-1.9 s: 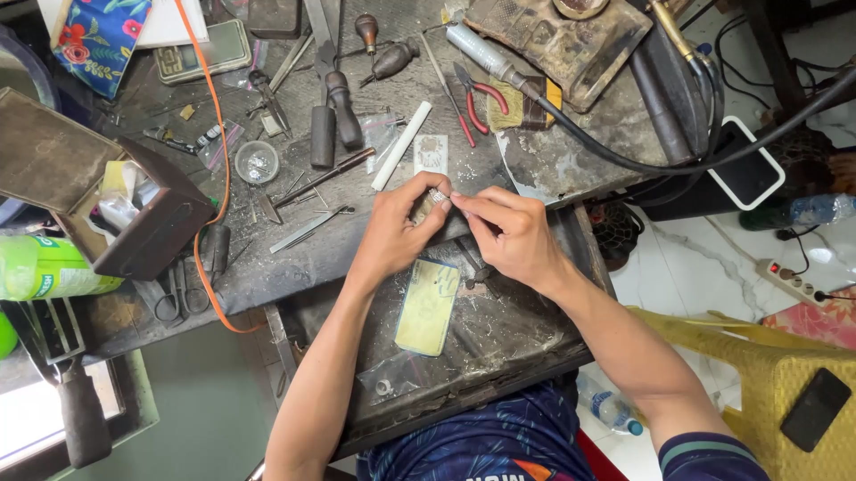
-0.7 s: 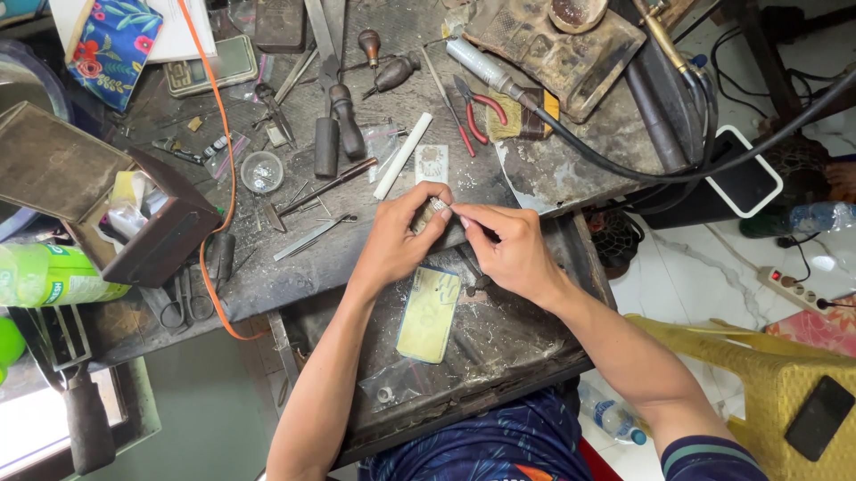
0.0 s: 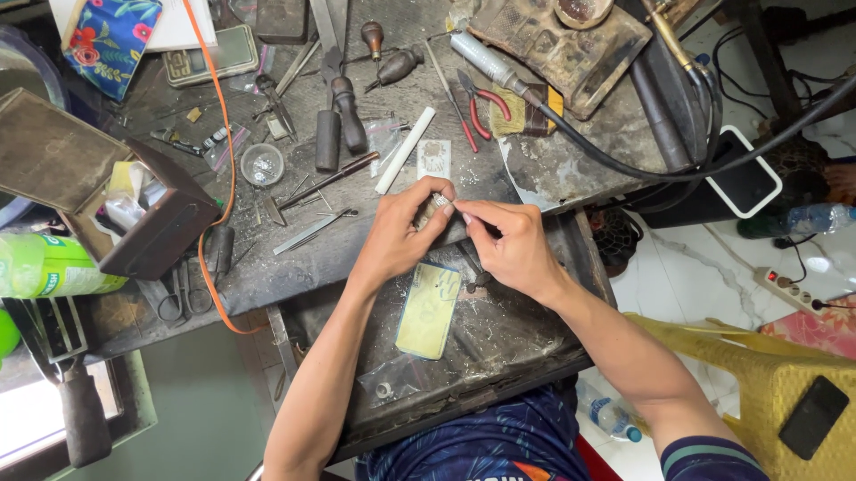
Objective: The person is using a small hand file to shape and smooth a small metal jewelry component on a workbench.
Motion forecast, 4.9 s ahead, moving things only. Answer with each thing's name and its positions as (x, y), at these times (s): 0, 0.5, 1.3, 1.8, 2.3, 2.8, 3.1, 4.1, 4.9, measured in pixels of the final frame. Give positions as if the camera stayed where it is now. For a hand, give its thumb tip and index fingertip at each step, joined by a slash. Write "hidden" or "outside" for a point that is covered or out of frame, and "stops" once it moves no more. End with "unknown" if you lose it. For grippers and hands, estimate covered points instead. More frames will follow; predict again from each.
small thin hand file: (480, 223) (480, 223) (477, 228) hidden hidden hidden hidden hidden (486, 185)
right hand: (469, 211)/(448, 206) (470, 212)/(452, 214) (469, 217)/(452, 210) (473, 223)/(453, 209) (475, 224)/(458, 205) (463, 171)/(446, 163) (453, 161)/(435, 162) (495, 289)/(475, 267) (492, 188)/(479, 186)

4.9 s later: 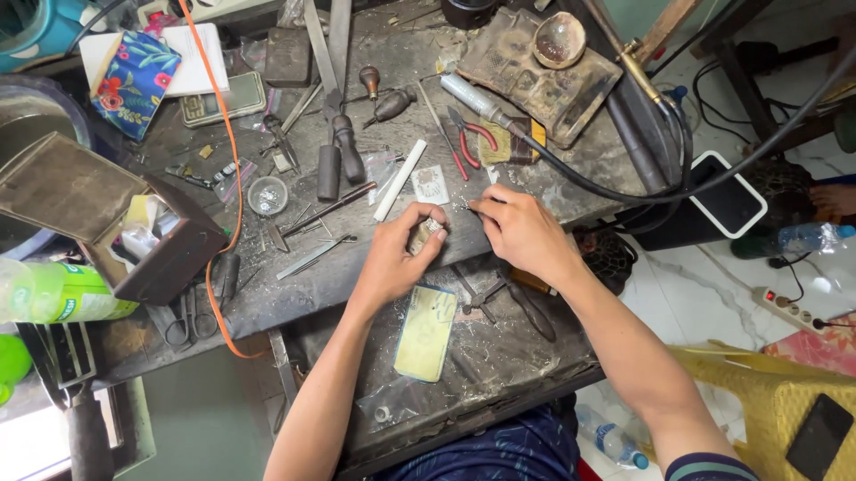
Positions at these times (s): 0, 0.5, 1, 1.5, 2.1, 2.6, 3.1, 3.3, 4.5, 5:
small thin hand file: (477, 212) (475, 213) (486, 210) (481, 230) (475, 235) (469, 237) (468, 238) (469, 238) (453, 228) (455, 232)
right hand: (483, 216)/(471, 214) (481, 214)/(472, 213) (486, 204)/(473, 205) (474, 226)/(459, 220) (467, 226)/(445, 219) (464, 228)/(445, 222) (464, 230)/(445, 225) (465, 232)/(445, 226) (464, 233)/(447, 224) (461, 233)/(440, 228)

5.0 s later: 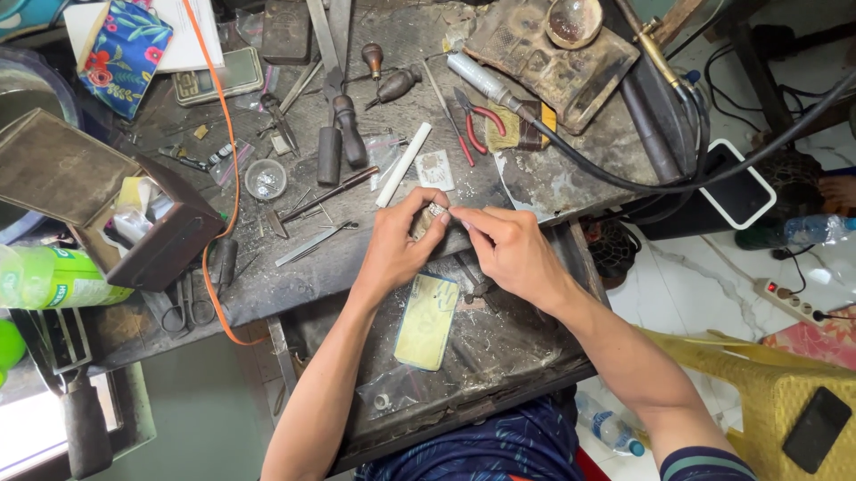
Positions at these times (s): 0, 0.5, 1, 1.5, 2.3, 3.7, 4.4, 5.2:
small thin hand file: (460, 220) (468, 224) (469, 226) (468, 225) (477, 237) (481, 221) (488, 219) (475, 231)
right hand: (467, 221)/(445, 216) (465, 219)/(443, 216) (469, 220)/(446, 219) (470, 223)/(448, 222) (483, 238)/(474, 241) (488, 222)/(478, 222) (489, 219)/(477, 217) (474, 225)/(449, 215)

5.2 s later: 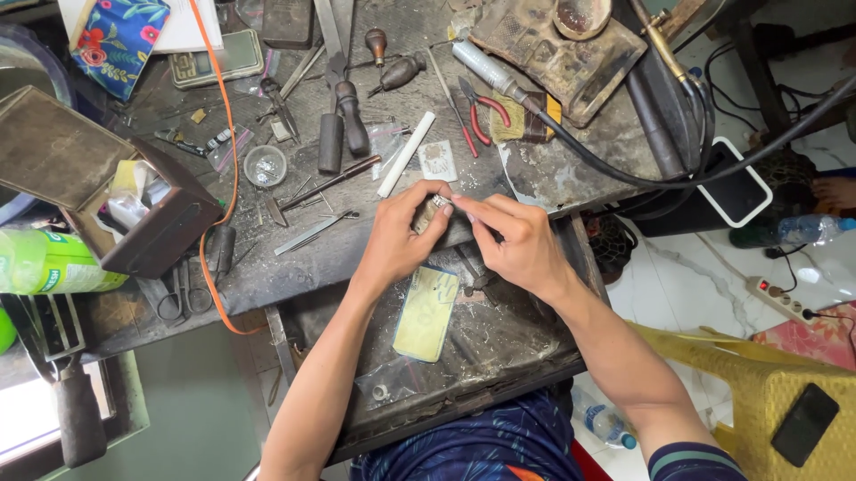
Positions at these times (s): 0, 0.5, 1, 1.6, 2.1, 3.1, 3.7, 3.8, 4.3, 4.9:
small thin hand file: (477, 220) (478, 223) (477, 225) (476, 226) (477, 222) hidden (473, 223) (473, 223) (461, 210) hidden
right hand: (476, 214)/(451, 204) (474, 214)/(450, 205) (474, 214)/(450, 207) (474, 215)/(452, 213) (472, 214)/(453, 210) (473, 220)/(453, 210) (476, 216)/(453, 209) (474, 215)/(453, 209) (471, 213)/(455, 206) (461, 168)/(445, 163)

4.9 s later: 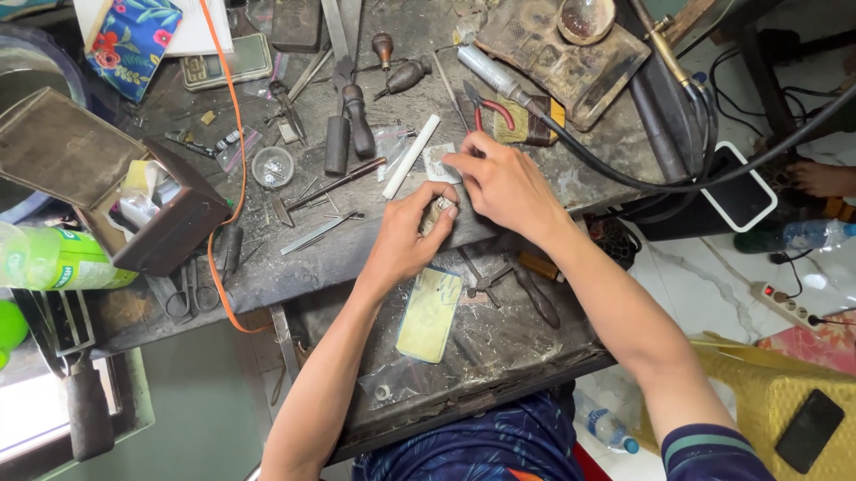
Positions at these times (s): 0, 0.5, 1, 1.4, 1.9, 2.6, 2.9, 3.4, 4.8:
small thin hand file: hidden hidden hidden hidden (488, 186) (489, 186) (488, 185) (479, 214) (471, 214)
right hand: (465, 171)/(450, 166) (458, 173)/(439, 171) (469, 169)/(451, 163) (476, 172)/(455, 162) (502, 194)/(486, 188) (499, 192)/(488, 191) (498, 188)/(487, 185) (484, 213)/(464, 206) (478, 215)/(461, 215)

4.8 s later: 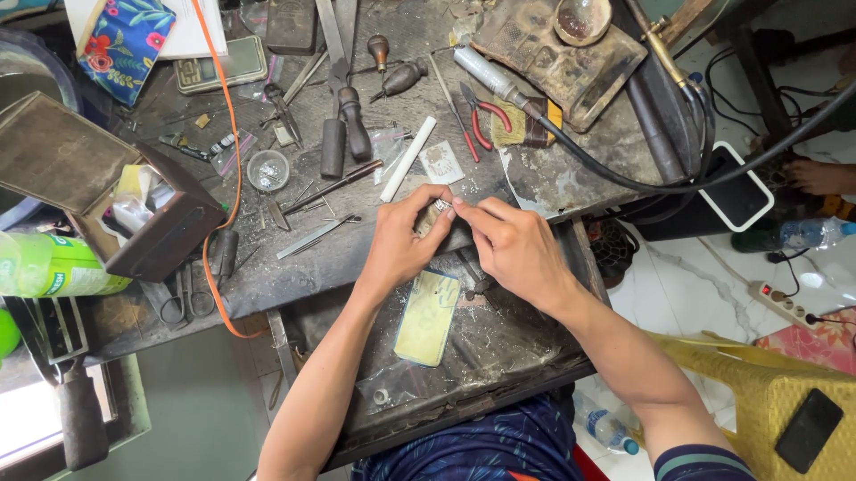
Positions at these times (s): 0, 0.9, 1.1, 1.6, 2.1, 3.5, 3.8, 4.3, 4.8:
small thin hand file: (468, 218) (465, 214) (465, 214) (461, 212) (459, 209) hidden hidden (476, 181) (477, 181)
right hand: (475, 219)/(458, 218) (475, 215)/(454, 211) (474, 214)/(453, 210) (474, 215)/(453, 214) (473, 216)/(455, 208) (455, 173)/(439, 172) (479, 176)/(462, 168) (479, 182)/(470, 178) (481, 182)/(472, 181)

